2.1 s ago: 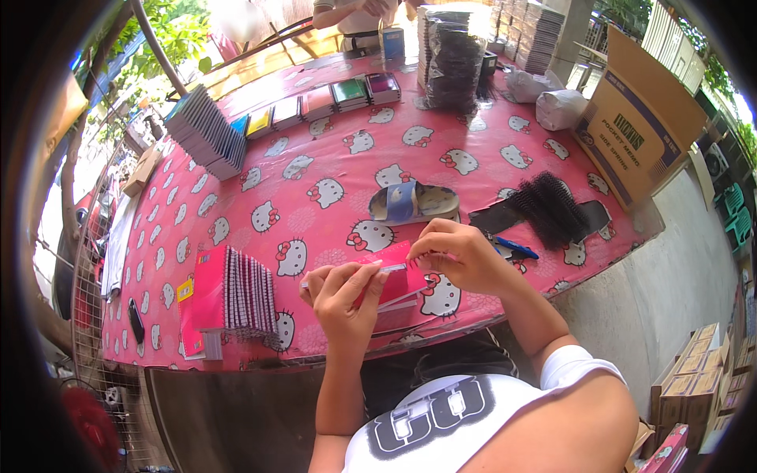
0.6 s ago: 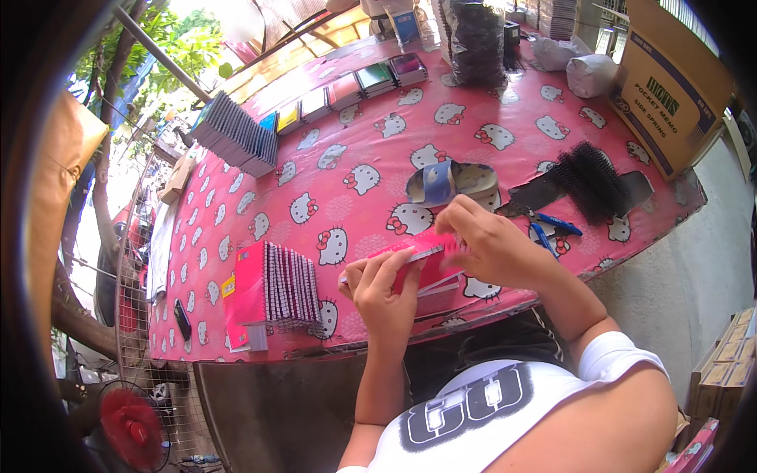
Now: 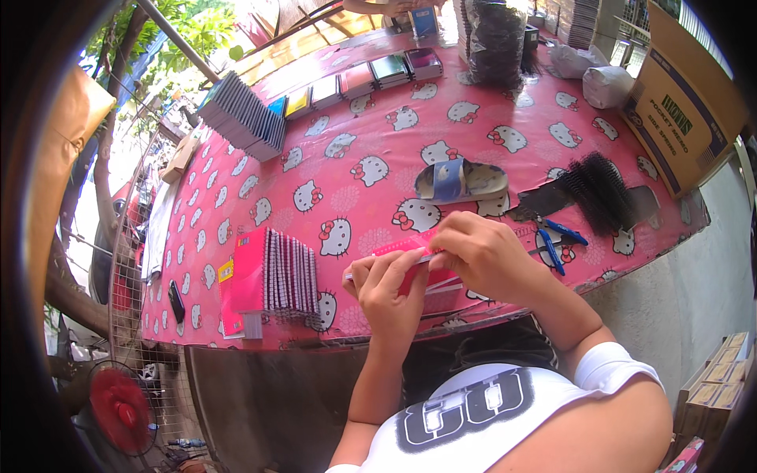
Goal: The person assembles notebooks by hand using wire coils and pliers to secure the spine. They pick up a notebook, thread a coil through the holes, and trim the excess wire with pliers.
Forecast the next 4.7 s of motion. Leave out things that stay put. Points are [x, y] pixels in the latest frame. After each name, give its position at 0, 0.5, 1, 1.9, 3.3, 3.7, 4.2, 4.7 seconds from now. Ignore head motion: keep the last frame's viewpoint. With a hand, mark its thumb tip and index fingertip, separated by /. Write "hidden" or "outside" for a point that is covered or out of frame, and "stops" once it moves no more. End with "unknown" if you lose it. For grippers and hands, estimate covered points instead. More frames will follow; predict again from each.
pink notebook: [408, 263] [426, 263] [431, 264] [423, 259] [384, 241] [408, 250] [409, 250] [226, 263]
blue slide sandal: [461, 181] [459, 179] [489, 185] [457, 166] [462, 189] stops
blue-handled pliers: [555, 238] [555, 238] [555, 238] [555, 238] [555, 238] [552, 238] [455, 290] [531, 229]
black wire coil: [461, 253] [497, 247] [492, 249] [417, 247] [386, 233] [425, 251] [426, 249] [200, 254]
left hand: [423, 267]/[418, 249] [434, 268]/[426, 251] [434, 263]/[417, 248] [375, 269]/[359, 249] [390, 274]/[367, 272] [434, 286]/[417, 282] [427, 285]/[417, 280] [210, 294]/[219, 310]
right hand: [442, 258]/[442, 246] [476, 194]/[478, 174] [469, 208]/[462, 189] [480, 179]/[476, 150] [433, 389]/[449, 369] [550, 249]/[567, 223] [462, 315]/[457, 275] [530, 246]/[536, 220]

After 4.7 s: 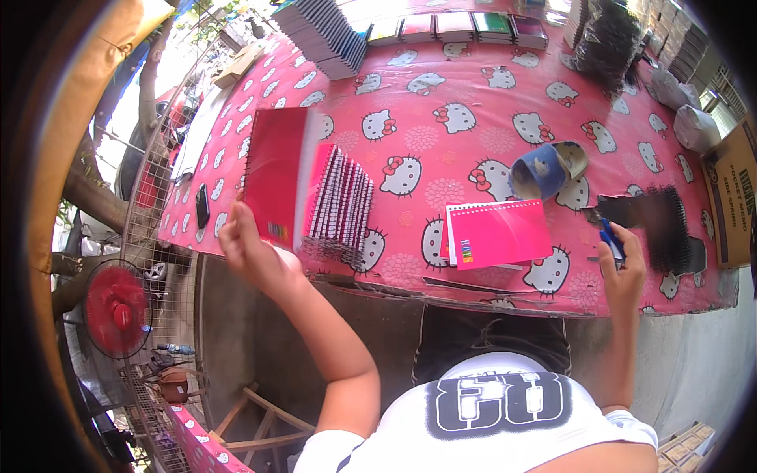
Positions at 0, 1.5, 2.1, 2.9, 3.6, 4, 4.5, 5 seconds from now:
pink notebook: [276, 175] [295, 187] stops
pink notebook: [500, 233] [489, 221] [494, 223] [500, 223] [502, 220] [502, 220] [498, 233] [497, 228]
blue slide sandal: [548, 170] [548, 170] [548, 170] [548, 170] [548, 170] [548, 170] [547, 169] [637, 179]
blue-handled pliers: [608, 236] [638, 261] stops
black wire coil: hidden hidden hidden [585, 224] [556, 233] [554, 236] [578, 248] [574, 233]
left hand: [246, 206]/[253, 226] [465, 228]/[456, 203] [502, 232]/[495, 216] [522, 235]/[513, 218] [521, 237]/[518, 220] [519, 239]/[518, 222] [515, 243]/[515, 226] [517, 231]/[505, 213]
right hand: [597, 252]/[609, 229] [526, 235]/[539, 198] [514, 240]/[531, 217] [561, 230]/[561, 213] [541, 235]/[550, 224] [533, 237]/[544, 225] [567, 184]/[569, 171] [582, 188]/[576, 160]

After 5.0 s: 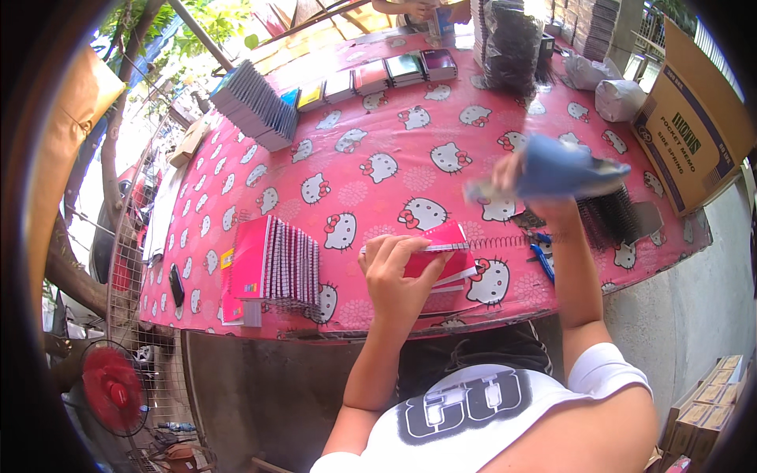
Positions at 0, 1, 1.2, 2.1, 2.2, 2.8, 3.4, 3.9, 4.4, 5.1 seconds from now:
pink notebook: [426, 257] [427, 261] [426, 262] [422, 251] [421, 251] [402, 261] [254, 256] stops
pink notebook: hidden [463, 246] [463, 246] [463, 246] [463, 246] [463, 246] [463, 246] [443, 246] [443, 243] [425, 239]
blue slide sandal: [554, 173] [421, 200] [424, 186] [480, 196] stops
blue-handled pliers: [542, 252] hidden hidden [466, 306] [466, 307] [554, 255] stops
black wire coil: [491, 242] [451, 243] [430, 244] [445, 253] [445, 253] [428, 250] [237, 254] [269, 257] stops
left hand: [445, 256]/[429, 242] [387, 253]/[367, 231] [383, 257]/[366, 234] [436, 290]/[430, 283] [436, 291]/[430, 284] [417, 284]/[409, 277] [211, 288]/[239, 259] [278, 335]/[272, 300] [329, 294]/[326, 270] [380, 249]/[365, 229]
right hand: [498, 200]/[487, 176] [443, 213]/[424, 181] [461, 186]/[450, 167] [473, 324]/[465, 294] [474, 326]/[464, 295] [474, 275]/[457, 247] [264, 227]/[266, 204] [416, 291]/[400, 282] [419, 284]/[403, 279] [410, 284]/[390, 265]

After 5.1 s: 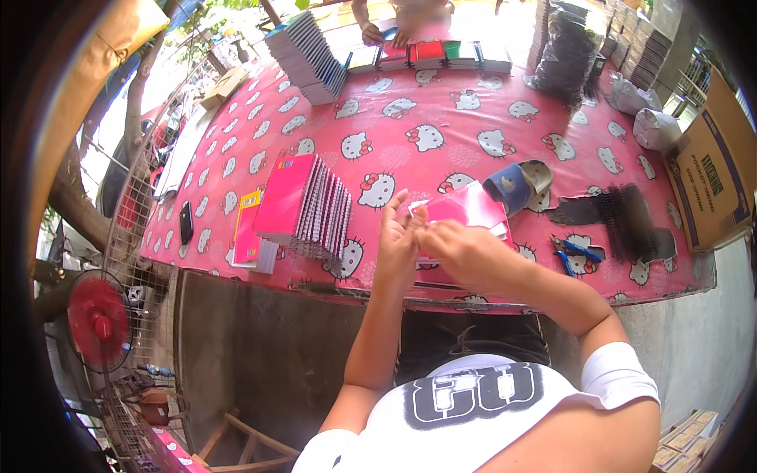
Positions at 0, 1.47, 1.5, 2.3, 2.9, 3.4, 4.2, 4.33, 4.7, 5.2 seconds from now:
pink notebook: [461, 213] [463, 223] [463, 223] [469, 224] stops
left hand: [418, 213]/[404, 193] [472, 219]/[474, 208] [472, 219]/[474, 207] [482, 226]/[476, 214] [483, 229]/[479, 216] [482, 228]/[481, 215] [468, 227]/[479, 207] [470, 223]/[475, 209] stops
right hand: [444, 251]/[429, 228] [600, 213]/[614, 208] [598, 214]/[611, 210] [510, 220]/[510, 211] [498, 231]/[498, 213] [496, 230]/[503, 212] [498, 224]/[507, 217] stops

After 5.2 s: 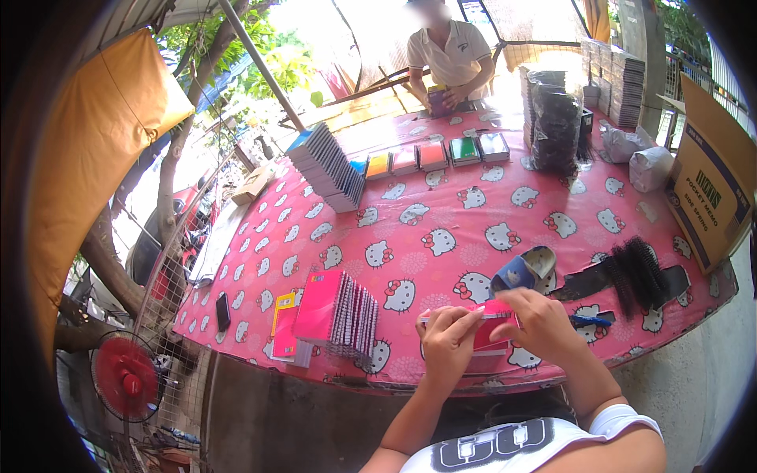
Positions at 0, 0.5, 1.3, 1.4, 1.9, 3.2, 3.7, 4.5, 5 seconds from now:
pink notebook: [480, 323] [479, 324] [482, 318] [484, 319] [480, 322] [476, 319] [475, 309] [449, 301] [312, 303]
blue slide sandal: [524, 271] [524, 271] [514, 258] [535, 249] [529, 250] [522, 271] stops
blue-handled pliers: [587, 322] [587, 322] [587, 322] [587, 322] [587, 322] [587, 322] [567, 321] [474, 356] [567, 315]
black wire coil: [516, 313] [512, 312] [541, 302] [540, 303] [509, 303] [472, 299] [471, 290] [451, 296] [295, 298]
left hand: [480, 320]/[479, 308] [480, 319]/[475, 313] [484, 312]/[473, 300] [486, 312]/[473, 300] [473, 308]/[454, 290] [445, 312]/[435, 299] [444, 310]/[432, 306] [443, 324]/[432, 327] [280, 317]/[281, 322]
right hand: [501, 318]/[507, 312] [494, 313]/[500, 309] [540, 270]/[538, 255] [540, 266]/[539, 248] [518, 274]/[513, 257] [564, 344]/[574, 311] [561, 335]/[567, 313] [480, 349]/[464, 343] [567, 321]/[576, 303]

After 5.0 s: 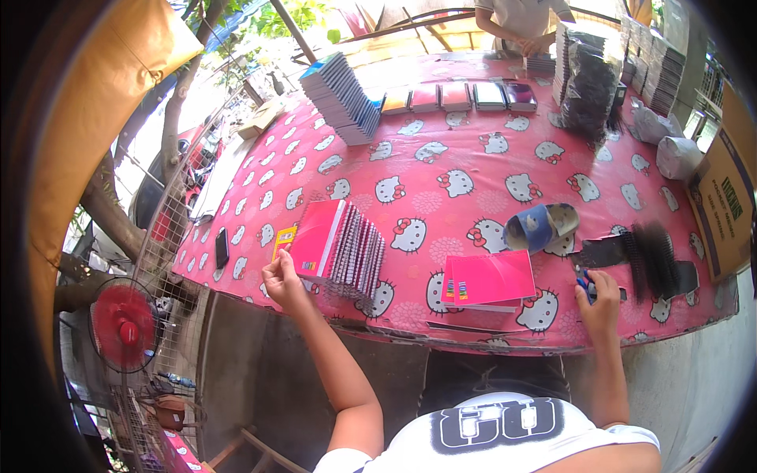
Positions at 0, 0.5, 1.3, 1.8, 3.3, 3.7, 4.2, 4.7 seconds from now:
black wire coil: hidden hidden hidden hidden [532, 277] [532, 277] [551, 287] [558, 281]
left hand: [279, 253]/[280, 259] [271, 265]/[257, 262] [494, 278]/[493, 262] [503, 273]/[499, 264] [505, 287]/[502, 271] [505, 284]/[505, 268] [506, 288]/[500, 268] [513, 284]/[498, 273]
right hand: [579, 290]/[590, 272] [517, 270]/[529, 249] [494, 290]/[509, 271] [625, 244]/[631, 238] [518, 281]/[525, 270] [518, 278]/[525, 272] [563, 243]/[562, 212] [560, 246]/[557, 230]

